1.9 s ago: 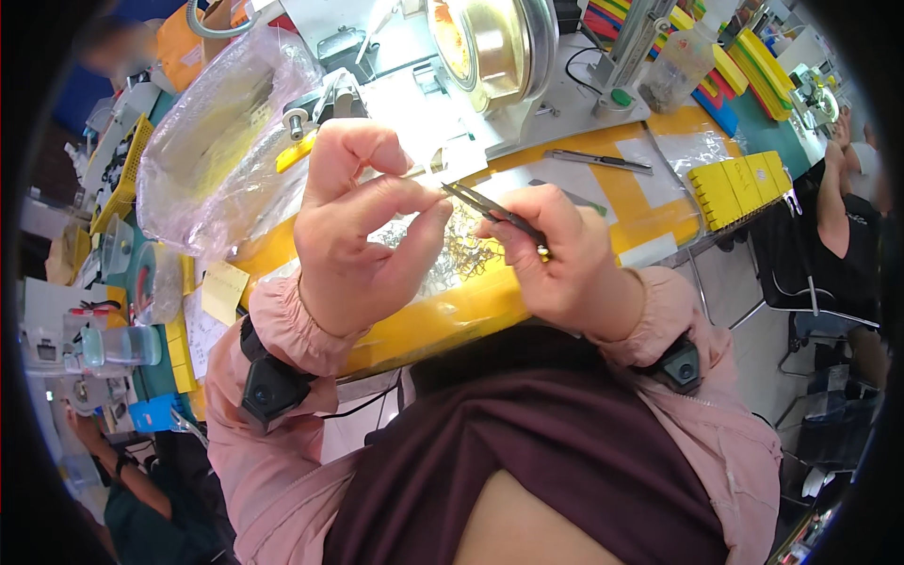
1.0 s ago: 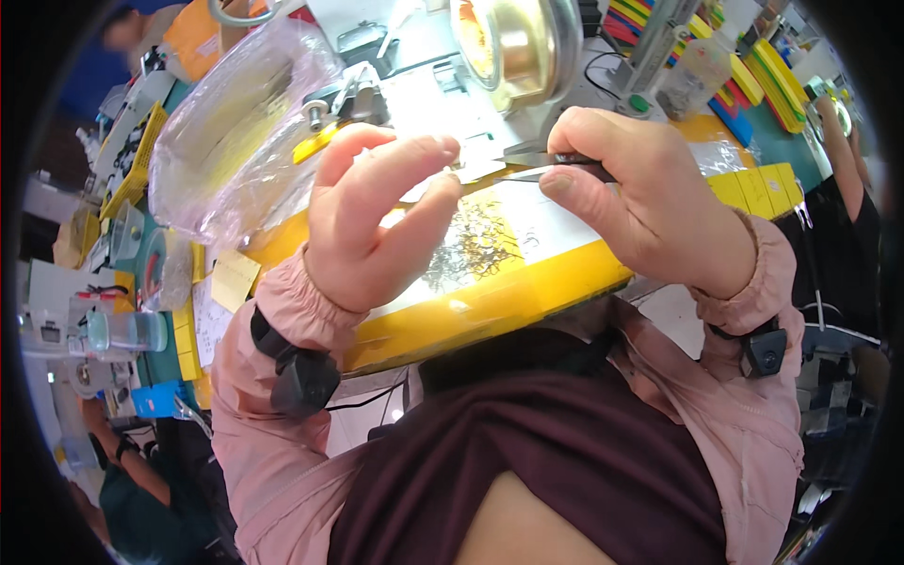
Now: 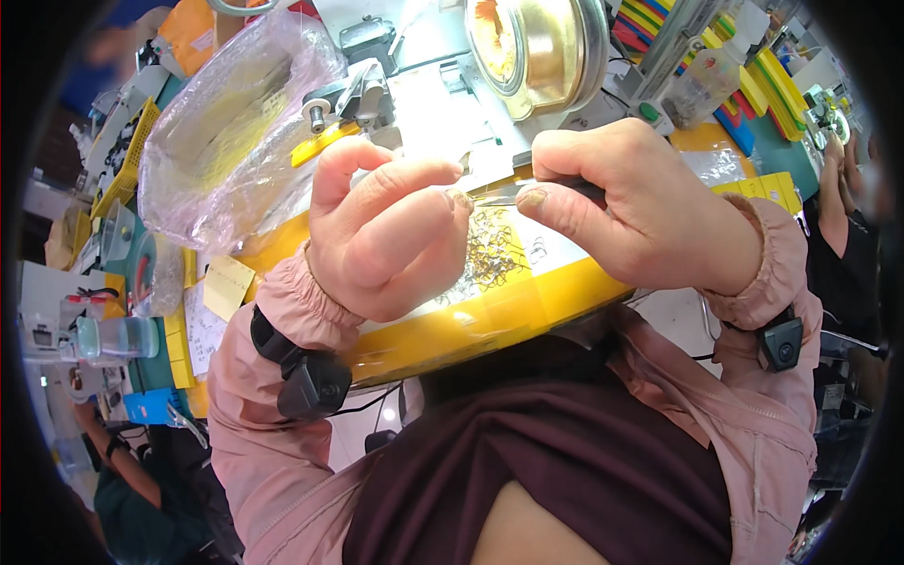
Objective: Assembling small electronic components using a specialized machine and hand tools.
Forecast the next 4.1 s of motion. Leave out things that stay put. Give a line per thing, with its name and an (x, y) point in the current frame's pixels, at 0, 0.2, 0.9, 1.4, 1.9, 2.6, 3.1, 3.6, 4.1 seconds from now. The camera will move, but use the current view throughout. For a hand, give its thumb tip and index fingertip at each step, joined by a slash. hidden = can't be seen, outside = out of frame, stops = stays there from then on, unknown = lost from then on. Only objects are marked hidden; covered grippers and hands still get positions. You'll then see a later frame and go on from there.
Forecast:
black thread snips: (534, 189) (534, 184) (604, 167) (645, 210) (654, 213) stops
white glue bottle with teal nozzle: hidden hidden hidden hidden hidden (833, 109) (531, 19) (525, 36) (743, 60)
small metal hook with thin line: (465, 198) (464, 196) (465, 196) (468, 173) (452, 176) (470, 163) (468, 167) (474, 164) (480, 163)
left hand: (441, 209)/(454, 224) (442, 216)/(456, 221) (439, 203)/(458, 216) (462, 184)/(457, 185) (439, 183)/(437, 188) (454, 178)/(456, 173) (462, 177)/(460, 175) stops
right hand: (539, 201)/(578, 198) (537, 196)/(575, 197) (605, 198)/(611, 196) (647, 213)/(646, 191) (761, 103)/(767, 96) unknown

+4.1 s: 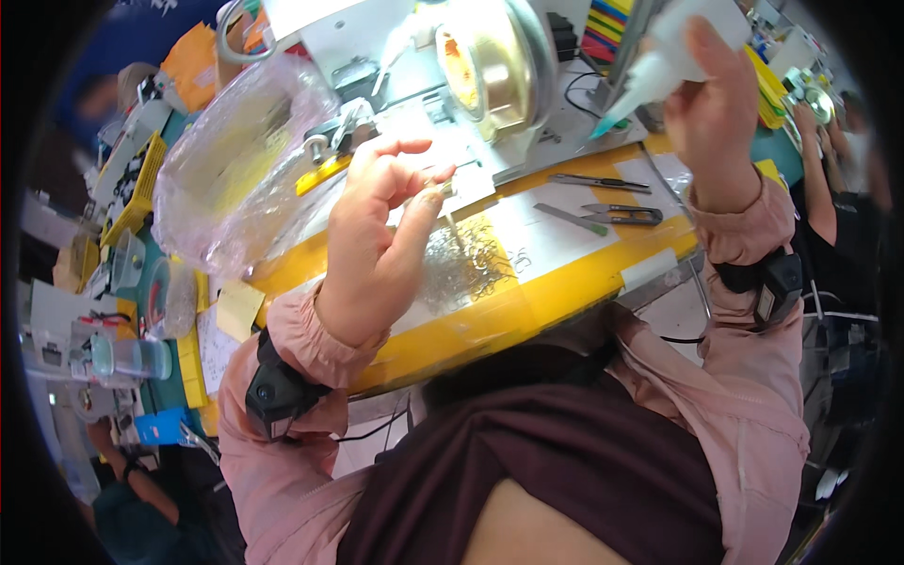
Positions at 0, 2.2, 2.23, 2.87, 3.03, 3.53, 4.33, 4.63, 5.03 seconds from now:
flat metal blade with green end: (571, 219) (571, 219) (567, 216) (558, 229) (573, 240) (500, 237) (564, 239) (580, 223) (580, 223)
small metal hook with thin line: (448, 185) (457, 221) (456, 219) (455, 221) (454, 221) (459, 227) (449, 210) (444, 194) (487, 219)
left hand: (432, 195)/(431, 198) (446, 226)/(446, 227) (446, 227)/(445, 227) (441, 221)/(443, 222) (438, 224)/(442, 224) (440, 232)/(438, 227) (437, 215)/(441, 203) (431, 201)/(432, 188) (334, 180)/(327, 126)
right hand: (689, 50)/(679, 19) (623, 219)/(624, 217) (612, 232)/(616, 228) (597, 248)/(602, 245) (607, 293)/(615, 273) (540, 278)/(543, 260) (597, 264)/(597, 253) (599, 116)/(597, 69) outside/(640, 4)

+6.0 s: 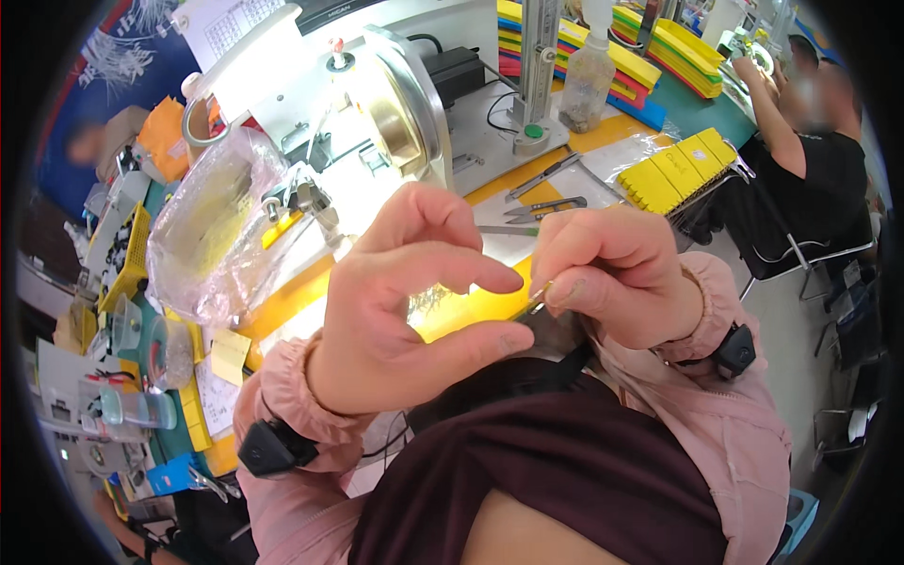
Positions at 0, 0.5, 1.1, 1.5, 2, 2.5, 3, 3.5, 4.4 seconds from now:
small metal hook with thin line: (538, 297) (484, 241) (485, 241) (459, 215) (437, 210) (407, 186) (375, 184) (406, 233) (434, 232)
left hand: (516, 357)/(510, 299) (472, 267)/(470, 271) (475, 271)/(465, 264) (428, 223)/(420, 196) (400, 223)/(407, 204) (388, 202)/(376, 187) (373, 199)/(364, 192) (369, 231)/(373, 218) (422, 249)/(415, 229)
right hand: (549, 295)/(543, 296) (537, 268)/(572, 236) (511, 252)/(510, 245) (492, 208)/(504, 151) (458, 211)/(446, 132) (438, 183)/(412, 136) (458, 195)/(488, 63) (432, 237)/(432, 79) (466, 230)/(439, 207)

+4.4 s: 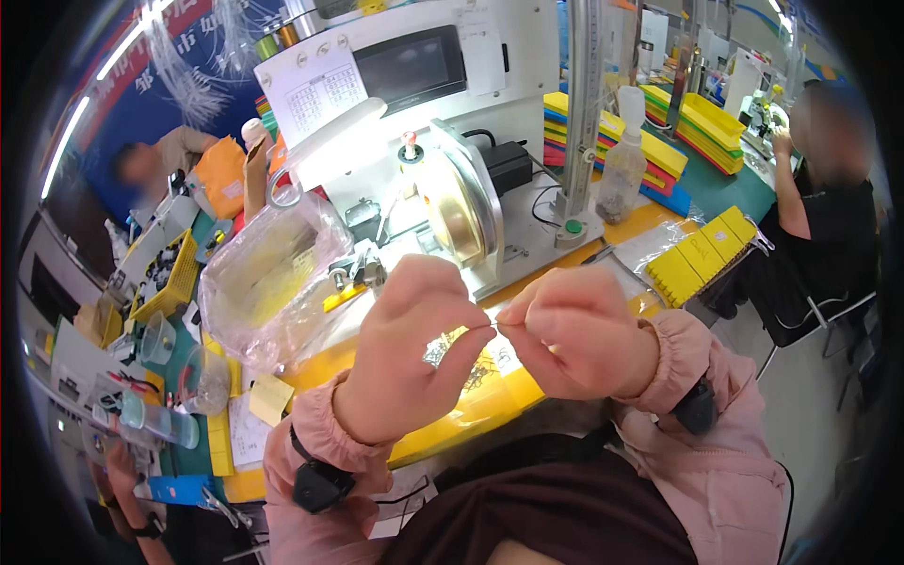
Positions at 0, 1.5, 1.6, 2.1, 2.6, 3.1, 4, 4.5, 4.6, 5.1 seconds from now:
small metal hook with thin line: (494, 325) (345, 206) (347, 217) (413, 259) hidden hidden hidden hidden hidden hidden
left hand: (482, 337)/(479, 322) (336, 220)/(325, 225) (334, 241)/(319, 246) (390, 275)/(373, 261) (531, 393)/(554, 347) (493, 367)/(495, 295) (258, 441)/(265, 406) (322, 448)/(322, 404) (338, 443)/(335, 401) (402, 402)/(407, 367)
right hand: (519, 325)/(504, 309) (779, 223)/(772, 206) (746, 223)/(736, 199) (456, 255)/(445, 256) outside unknown

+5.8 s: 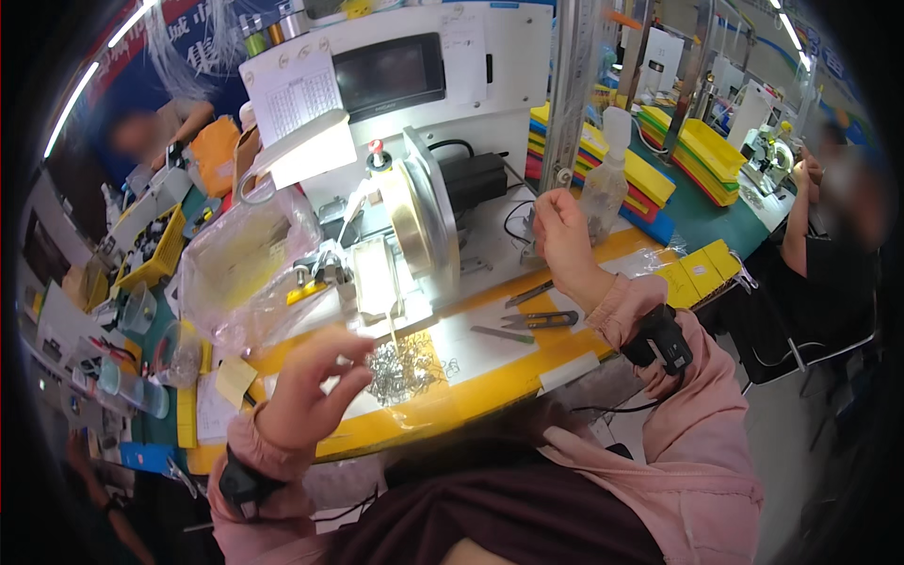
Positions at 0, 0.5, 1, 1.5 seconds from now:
left hand: (369, 380)/(370, 336) (423, 232)/(435, 213) (274, 377)/(274, 340) (261, 384)/(259, 376)
right hand: (539, 196)/(542, 205) (453, 186)/(446, 186) (500, 297)/(495, 295) (468, 354)/(453, 344)

